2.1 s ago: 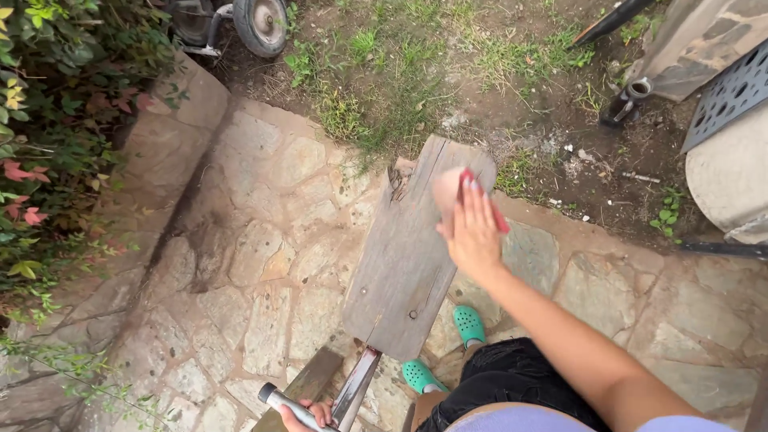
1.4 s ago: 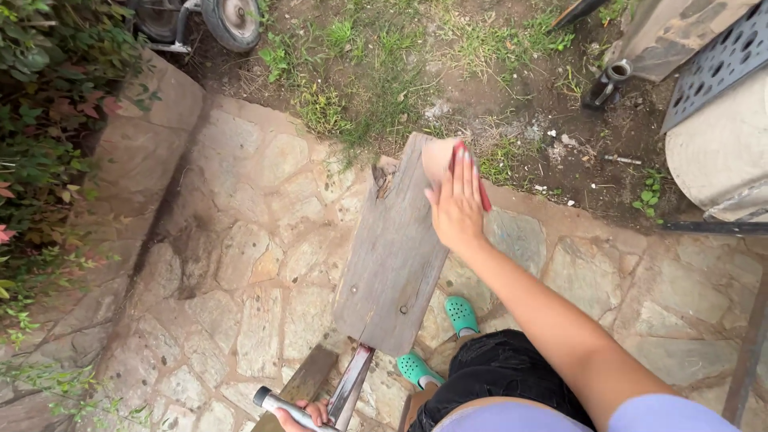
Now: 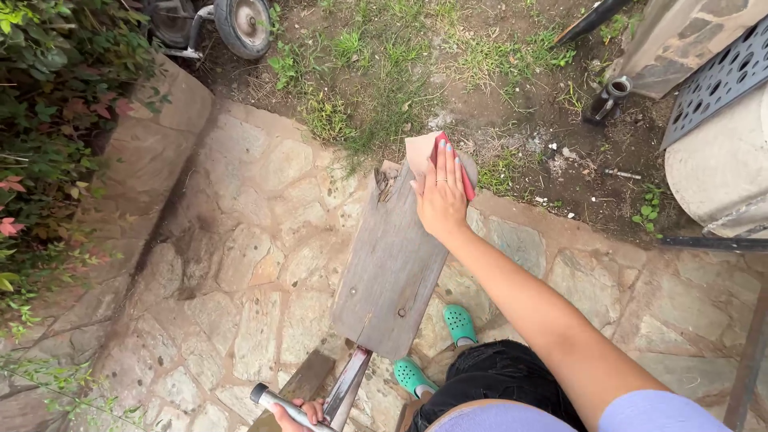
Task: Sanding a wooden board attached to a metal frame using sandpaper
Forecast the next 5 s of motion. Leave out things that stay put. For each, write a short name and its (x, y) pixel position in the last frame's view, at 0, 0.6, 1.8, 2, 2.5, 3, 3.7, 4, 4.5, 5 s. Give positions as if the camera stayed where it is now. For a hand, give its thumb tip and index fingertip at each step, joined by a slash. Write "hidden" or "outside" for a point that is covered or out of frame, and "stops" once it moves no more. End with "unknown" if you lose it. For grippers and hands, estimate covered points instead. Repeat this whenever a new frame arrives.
red sandpaper sheet with tan backing: (434, 161) (406, 224) (391, 226) (425, 246) (383, 232) (360, 259) (363, 240) (365, 218) (370, 247) (404, 215)
seesaw with wooden board seat and metal handle: (396, 252) (405, 255) (404, 259) (405, 251) (382, 254) (361, 257) (333, 271) (333, 270) (355, 270) (392, 251)
left hand: (274, 406)/(302, 400) (276, 411)/(304, 407) (280, 414)/(307, 411) (279, 415)/(305, 409) (290, 401)/(316, 401) (276, 408)/(301, 408) (254, 416)/(281, 416) (261, 414)/(285, 413) (271, 413)/(296, 411) (287, 405)/(312, 403)
right hand: (410, 191)/(427, 163) (403, 247)/(404, 220) (402, 249)/(392, 232) (423, 263)/(417, 246) (396, 256)/(385, 232) (363, 282)/(356, 257) (370, 257)/(359, 234) (367, 241)/(359, 218) (381, 252)/(361, 228) (418, 239)/(403, 216)

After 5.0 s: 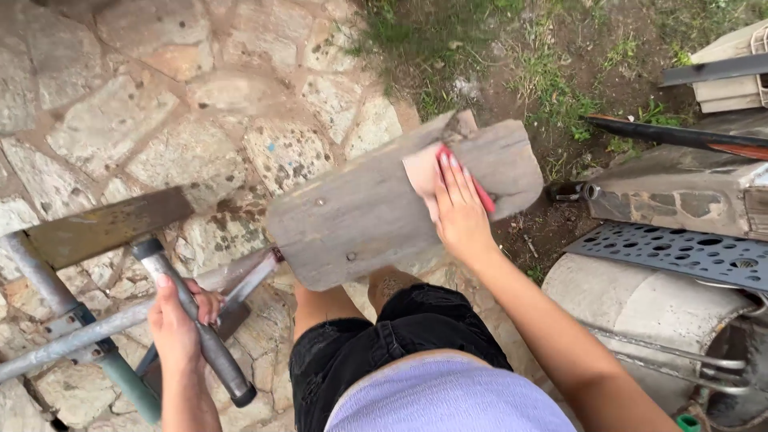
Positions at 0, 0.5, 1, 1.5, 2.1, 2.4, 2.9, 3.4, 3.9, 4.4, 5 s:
red sandpaper sheet with tan backing: (438, 176) (455, 202) (461, 150) (503, 192) (512, 184) (512, 179) (485, 217) (412, 206) (428, 219) (431, 171) (315, 266)
seesaw with wooden board seat and metal handle: (401, 200) (399, 197) (400, 199) (393, 193) (394, 201) (398, 204) (399, 196) (398, 194) (399, 196) (394, 186) (409, 216)
left hand: (161, 277)/(195, 290) (187, 265)/(216, 279) (164, 276)/(199, 291) (155, 271)/(190, 289) (168, 269)/(198, 285) (177, 268)/(205, 285) (180, 269)/(210, 284) (190, 258)/(219, 272) (185, 264)/(217, 280) (179, 259)/(212, 273) (116, 293)/(161, 311)
right hand: (429, 209)/(436, 175) (449, 216)/(449, 188) (456, 181)/(461, 147) (494, 209)/(498, 177) (503, 198)/(505, 166) (502, 199)/(505, 168) (479, 240)/(476, 217) (407, 239)/(408, 205) (410, 243)/(425, 206) (402, 193)/(436, 169) (305, 276)/(315, 251)

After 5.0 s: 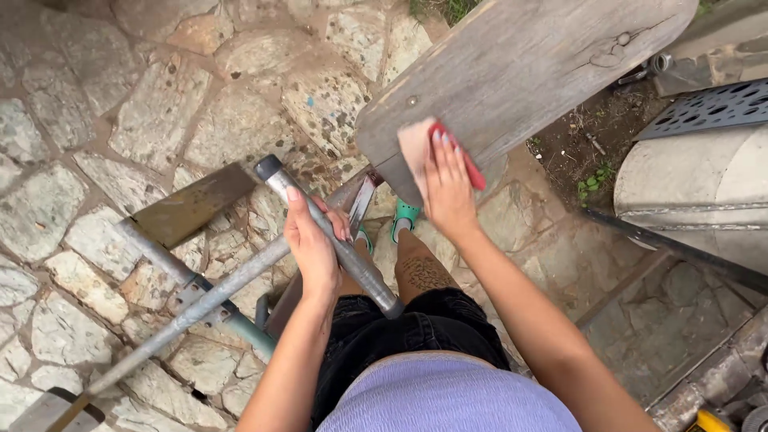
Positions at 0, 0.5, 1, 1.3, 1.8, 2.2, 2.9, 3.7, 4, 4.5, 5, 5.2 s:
red sandpaper sheet with tan backing: (432, 154) (461, 151) (673, 118) (681, 180) (576, 160) (560, 191) (601, 206) (576, 75) (575, 68) (512, 79) (490, 128) (485, 131)
seesaw with wooden board seat and metal handle: (522, 74) (532, 80) (518, 80) (513, 81) (520, 69) (520, 69) (520, 69) (516, 78) (514, 82) (505, 87) (497, 99) (493, 100)
left hand: (282, 189)/(322, 204) (237, 233)/(281, 244) (237, 232)/(277, 246) (250, 223)/(258, 223) (513, 264)/(468, 187) (524, 195)/(519, 198) (595, 281)/(622, 245) (314, 259)/(293, 234) (316, 260)/(302, 239) (319, 257)/(308, 242) (309, 265)/(300, 254) (310, 267)/(300, 255)
right hand: (424, 166)/(430, 137) (458, 178)/(476, 141) (738, 119)/(743, 74) (724, 171)/(656, 129) (549, 206)/(580, 144) (623, 167)/(626, 113) (692, 124)/(645, 124) (503, 137)/(508, 107) (503, 126)/(509, 76) (431, 126)/(434, 80) (431, 181)/(458, 160) (437, 186)/(468, 170)

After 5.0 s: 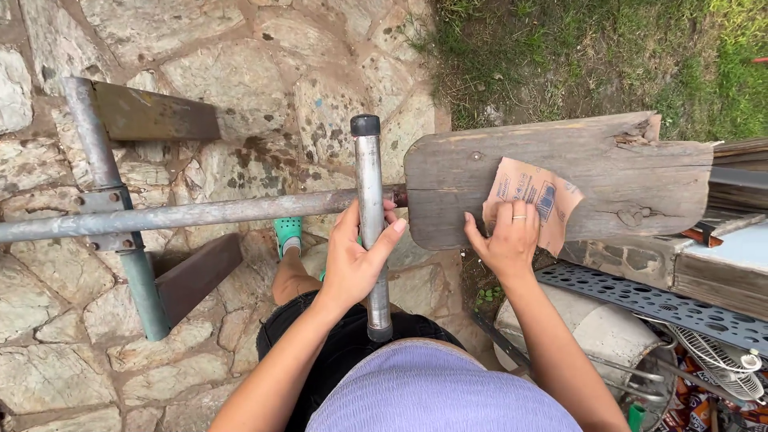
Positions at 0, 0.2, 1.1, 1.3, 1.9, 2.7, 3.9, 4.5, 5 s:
red sandpaper sheet with tan backing: (533, 202) (533, 201) (538, 172) (541, 167) (495, 205) (472, 221) (452, 159) (452, 196) (456, 192)
seesaw with wooden board seat and metal handle: (554, 184) (552, 183) (545, 186) (547, 184) (544, 183) (538, 180) (532, 175) (527, 179) (529, 171)
left hand: (404, 221)/(392, 210) (403, 223)/(391, 210) (401, 228)/(389, 216) (402, 228)/(390, 217) (400, 228)/(387, 216) (396, 230)/(381, 221) (404, 218)/(394, 218) (409, 217)/(397, 209) (413, 210)/(401, 205)
right hand: (465, 218)/(494, 212) (472, 224)/(501, 224) (473, 152)/(492, 157) (469, 157)/(484, 160) (476, 157)/(500, 165) (467, 173)/(476, 182) (417, 149)/(422, 154) (447, 147)/(456, 152) (422, 163)/(433, 171)

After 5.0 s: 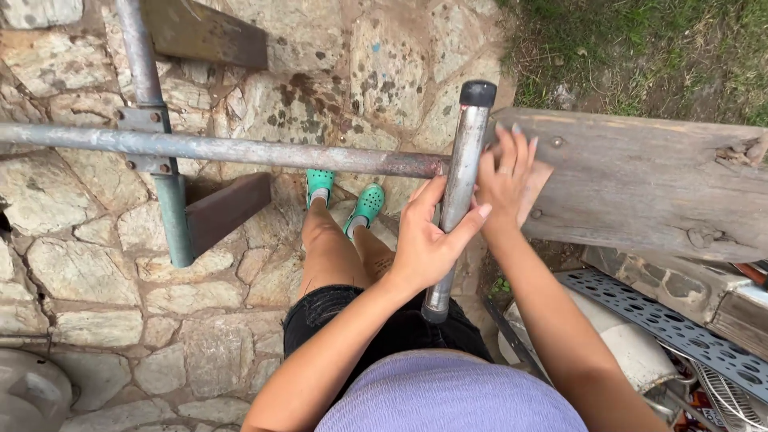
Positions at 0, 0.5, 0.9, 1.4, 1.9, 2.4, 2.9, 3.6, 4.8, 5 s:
red sandpaper sheet with tan backing: (526, 186) (515, 183) (683, 275) (758, 307) (728, 270) (698, 222) (762, 214) (607, 252) (660, 284) (503, 235)
seesaw with wooden board seat and metal handle: (626, 184) (654, 188) (697, 220) (701, 247) (721, 261) (715, 226) (754, 230) (736, 247) (736, 252) (743, 248)
left hand: (487, 208)/(473, 199) (485, 206)/(476, 194) (478, 212)/(471, 193) (474, 214)/(463, 195) (474, 223)/(464, 200) (470, 220)/(460, 193) (458, 195)/(474, 206) (448, 183)/(464, 203) (449, 192)/(464, 200) (442, 186)/(459, 198)
right hand: (494, 145)/(504, 155) (471, 140)/(478, 155) (764, 274)/(746, 272) outside (671, 234)/(732, 221) (637, 207)/(662, 177) (717, 179)/(746, 147) (570, 251)/(542, 240) (609, 266)/(641, 242) (485, 238)/(491, 211)

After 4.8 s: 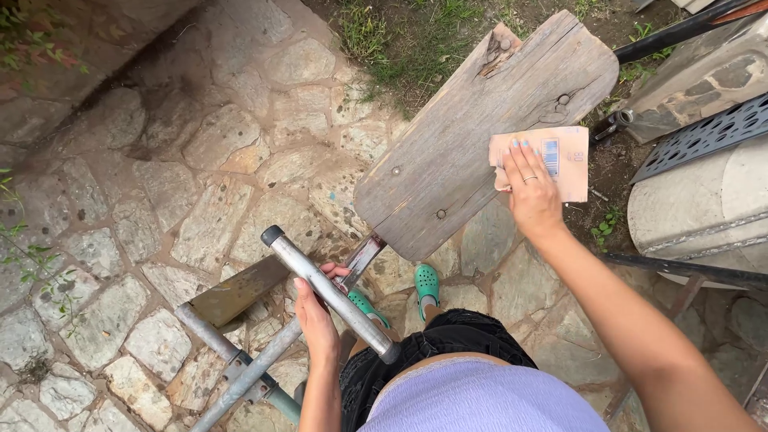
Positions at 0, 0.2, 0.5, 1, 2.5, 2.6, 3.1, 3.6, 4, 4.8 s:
red sandpaper sheet with tan backing: (542, 164) (430, 241) (457, 237) (458, 218) (397, 181) (478, 116) (470, 69) (407, 163) (433, 142) (423, 120)
seesaw with wooden board seat and metal handle: (487, 136) (490, 129) (473, 131) (432, 126) (475, 107) (475, 107) (479, 102) (483, 98) (481, 100) (472, 104)
left hand: (299, 281)/(335, 267) (298, 279)/(336, 267) (301, 277)/(337, 264) (296, 267)/(298, 253) (419, 150)/(390, 154) (481, 121)/(450, 107) (485, 74)/(450, 71) (412, 164)/(417, 164) (446, 141)/(440, 151) (419, 108)/(416, 129)
right hand: (508, 188)/(494, 161) (425, 252)/(404, 238) (426, 250)/(407, 238) (476, 184)/(464, 181) outside/(534, 9) outside/(532, 7) outside/(532, 0) outside outside outside

